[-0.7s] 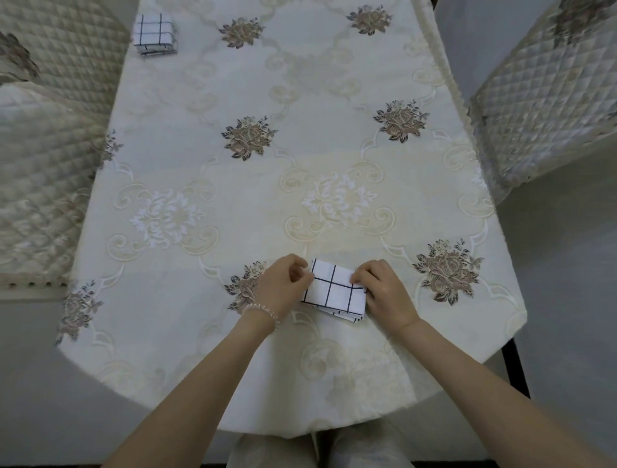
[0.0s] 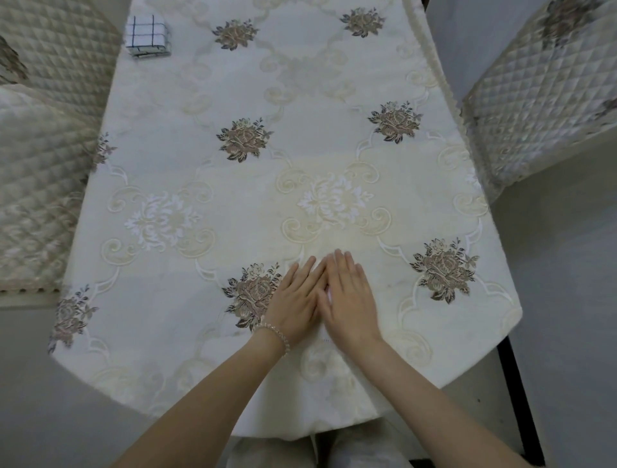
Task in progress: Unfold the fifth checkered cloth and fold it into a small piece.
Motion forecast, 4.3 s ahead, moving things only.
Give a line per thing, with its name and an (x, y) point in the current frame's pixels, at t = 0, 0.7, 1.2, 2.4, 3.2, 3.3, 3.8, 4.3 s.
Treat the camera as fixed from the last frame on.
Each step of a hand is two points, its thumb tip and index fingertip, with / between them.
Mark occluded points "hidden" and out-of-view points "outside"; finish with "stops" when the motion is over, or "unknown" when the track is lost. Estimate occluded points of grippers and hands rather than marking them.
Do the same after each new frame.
folded white checkered cloth: (331, 288) (329, 287) (331, 293) (172, 216) outside outside outside outside
left hand: (320, 297)/(324, 271) (320, 295)/(312, 265) (320, 296)/(315, 267) (62, 192)/(87, 150) outside outside outside outside
right hand: (322, 286)/(331, 259) (339, 292)/(342, 272) (342, 271)/(339, 267) (178, 242)/(204, 245) outside outside outside outside

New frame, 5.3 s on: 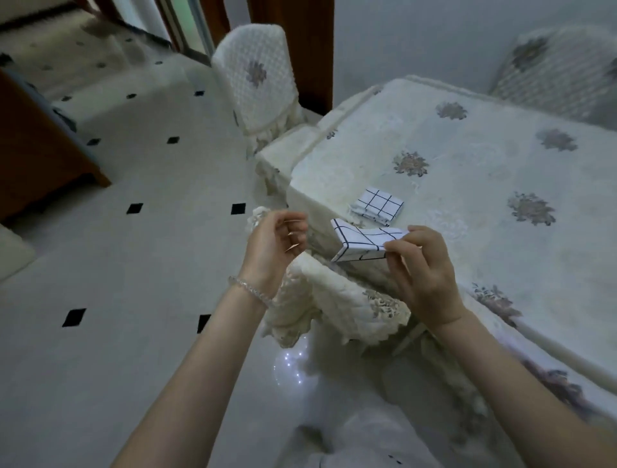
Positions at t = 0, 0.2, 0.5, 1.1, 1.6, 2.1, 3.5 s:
folded white checkered cloth: (368, 241) (364, 215) (363, 187) (383, 180) (377, 199) (377, 202) (377, 192)
left hand: (290, 215)/(306, 218) (304, 186)/(317, 189) (331, 154)/(338, 158) (374, 175)/(372, 175) (365, 192)/(361, 191) (371, 201)/(377, 197) (376, 178)/(381, 175)
right hand: (392, 245)/(389, 239) (385, 219)/(383, 214) (383, 188)/(381, 185) (396, 171)/(395, 169) (392, 193)/(394, 190) (378, 194)/(386, 196) (380, 193)/(397, 179)

